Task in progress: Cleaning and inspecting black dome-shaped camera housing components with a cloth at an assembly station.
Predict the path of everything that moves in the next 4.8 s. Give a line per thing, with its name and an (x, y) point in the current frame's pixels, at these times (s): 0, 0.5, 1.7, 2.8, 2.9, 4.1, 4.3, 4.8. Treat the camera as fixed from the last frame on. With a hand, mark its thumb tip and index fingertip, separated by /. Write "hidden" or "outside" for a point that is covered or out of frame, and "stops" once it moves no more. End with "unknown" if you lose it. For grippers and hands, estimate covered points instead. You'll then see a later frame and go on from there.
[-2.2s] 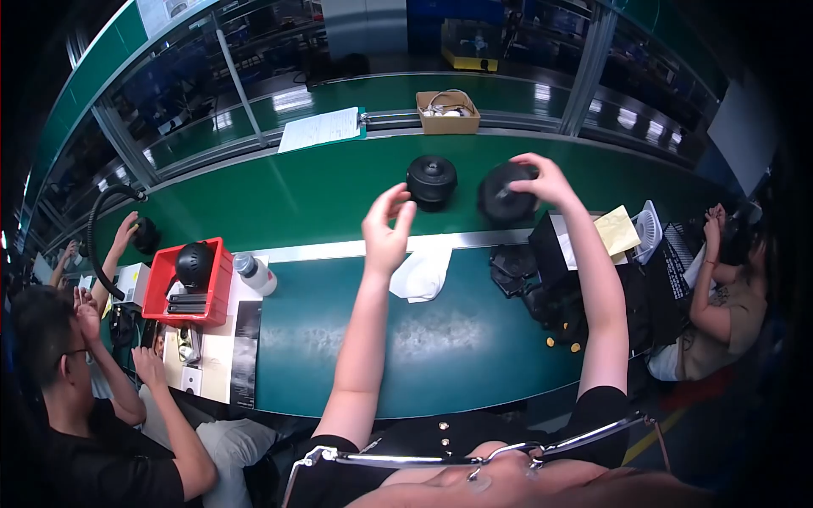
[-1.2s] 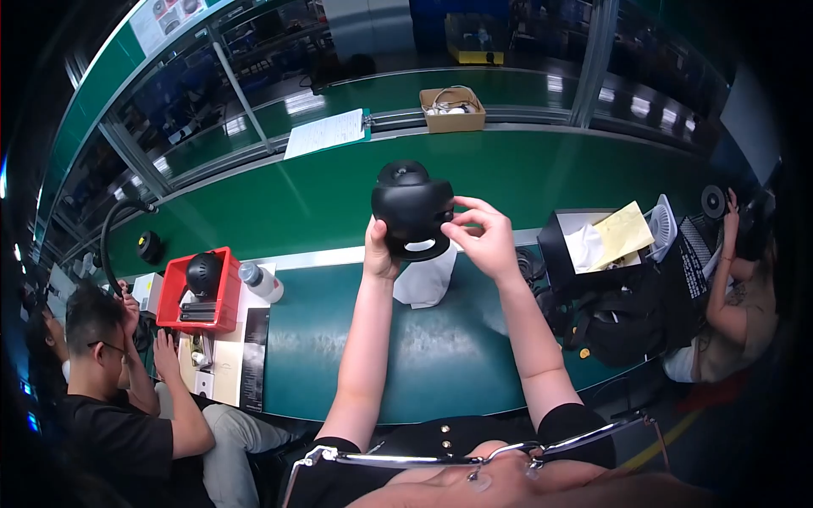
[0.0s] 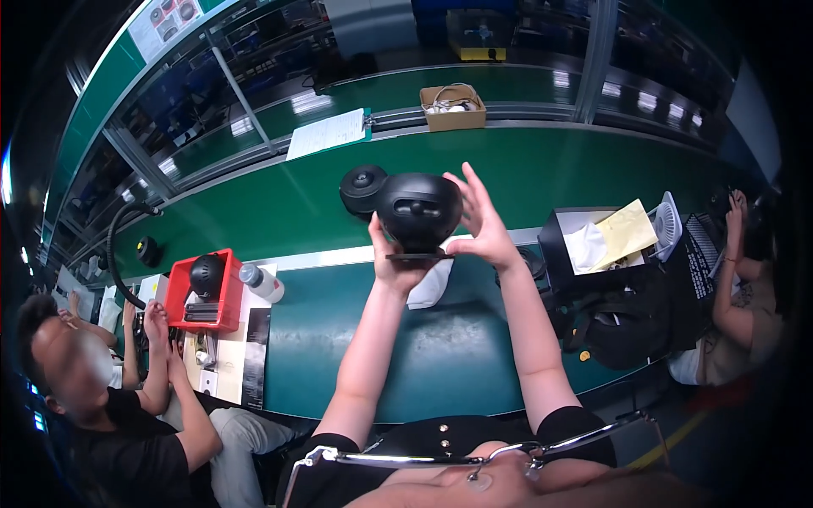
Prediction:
black dome camera housing with ring base: (418, 216) (445, 209) (432, 204) (448, 212) (449, 211) (430, 223) (444, 211) (467, 189)
white cleaning cloth: (429, 282) (429, 282) (429, 282) (429, 282) (429, 282) (386, 214) (405, 253) (407, 287)
left hand: (370, 212)/(420, 196) (407, 219)/(412, 209) (383, 213)/(387, 214) (419, 248)/(406, 205) (422, 249)/(408, 203) (381, 211)/(394, 204) (402, 231)/(402, 232) (361, 188)/(353, 166)
right hand: (448, 248)/(464, 169) (478, 199)/(458, 187) (428, 255)/(459, 185) (480, 232)/(452, 195) (480, 231)/(453, 194) (435, 251)/(447, 202) (454, 237)/(462, 190) (450, 227)/(474, 167)

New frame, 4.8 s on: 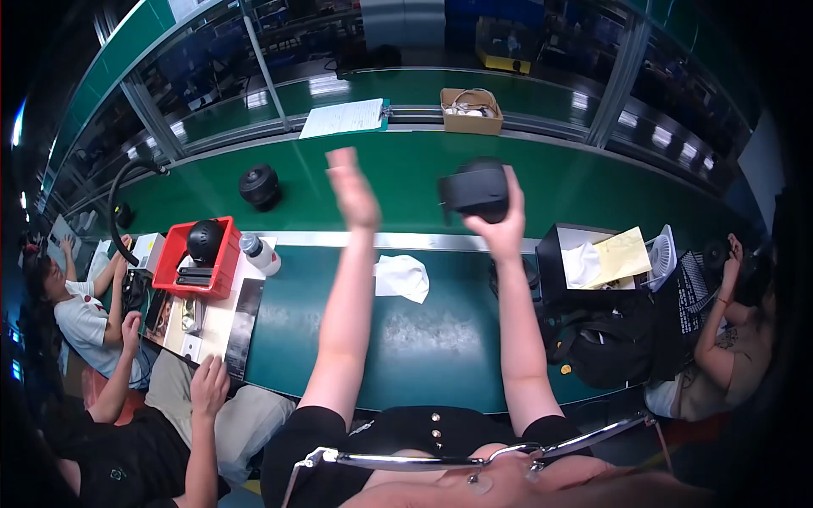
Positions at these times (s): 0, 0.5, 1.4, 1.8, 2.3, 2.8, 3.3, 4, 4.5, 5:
black dome camera housing with ring base: (476, 190) (489, 189) (470, 182) (483, 196) (476, 199) (450, 217) (448, 221) (466, 204) (445, 207) (426, 220)
left hand: (374, 173)/(369, 152) (394, 155)/(391, 136) (394, 161)/(399, 146) (449, 198)/(459, 194) (430, 194)/(444, 193) (461, 222)/(439, 196) (460, 227)/(441, 200) (420, 194)/(414, 173) (421, 212)/(410, 170) (409, 210)/(414, 179)
right hand: (455, 224)/(486, 171) (469, 214)/(499, 175) (471, 202)/(498, 165) (509, 217)/(491, 190) (486, 218)/(486, 189) (467, 244)/(461, 195) (469, 240)/(455, 199) (472, 242)/(470, 199) (435, 259)/(463, 190) (456, 242)/(456, 237)

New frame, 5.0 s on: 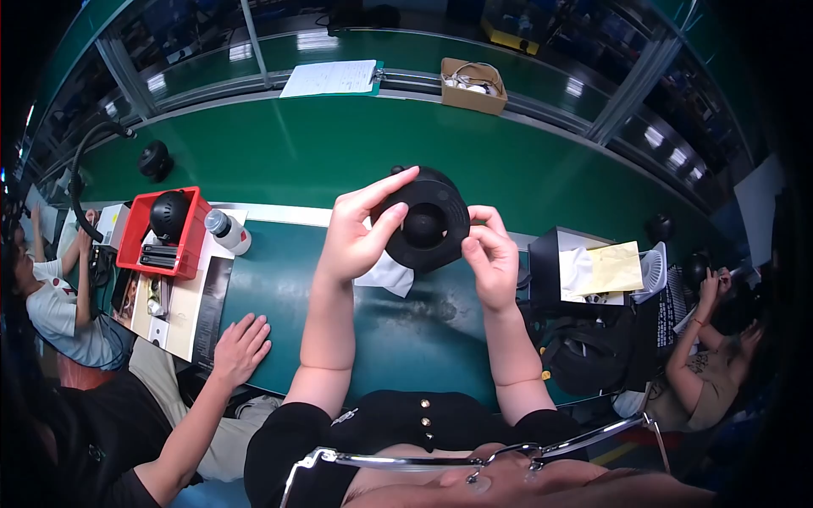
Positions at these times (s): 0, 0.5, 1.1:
black dome camera housing with ring base: (420, 218) (448, 221) (466, 193)
left hand: (402, 206)/(411, 169) (430, 201)/(416, 160) (462, 239)/(426, 179)
right hand: (452, 246)/(452, 239) (480, 223)/(477, 238) (472, 234)/(481, 228)

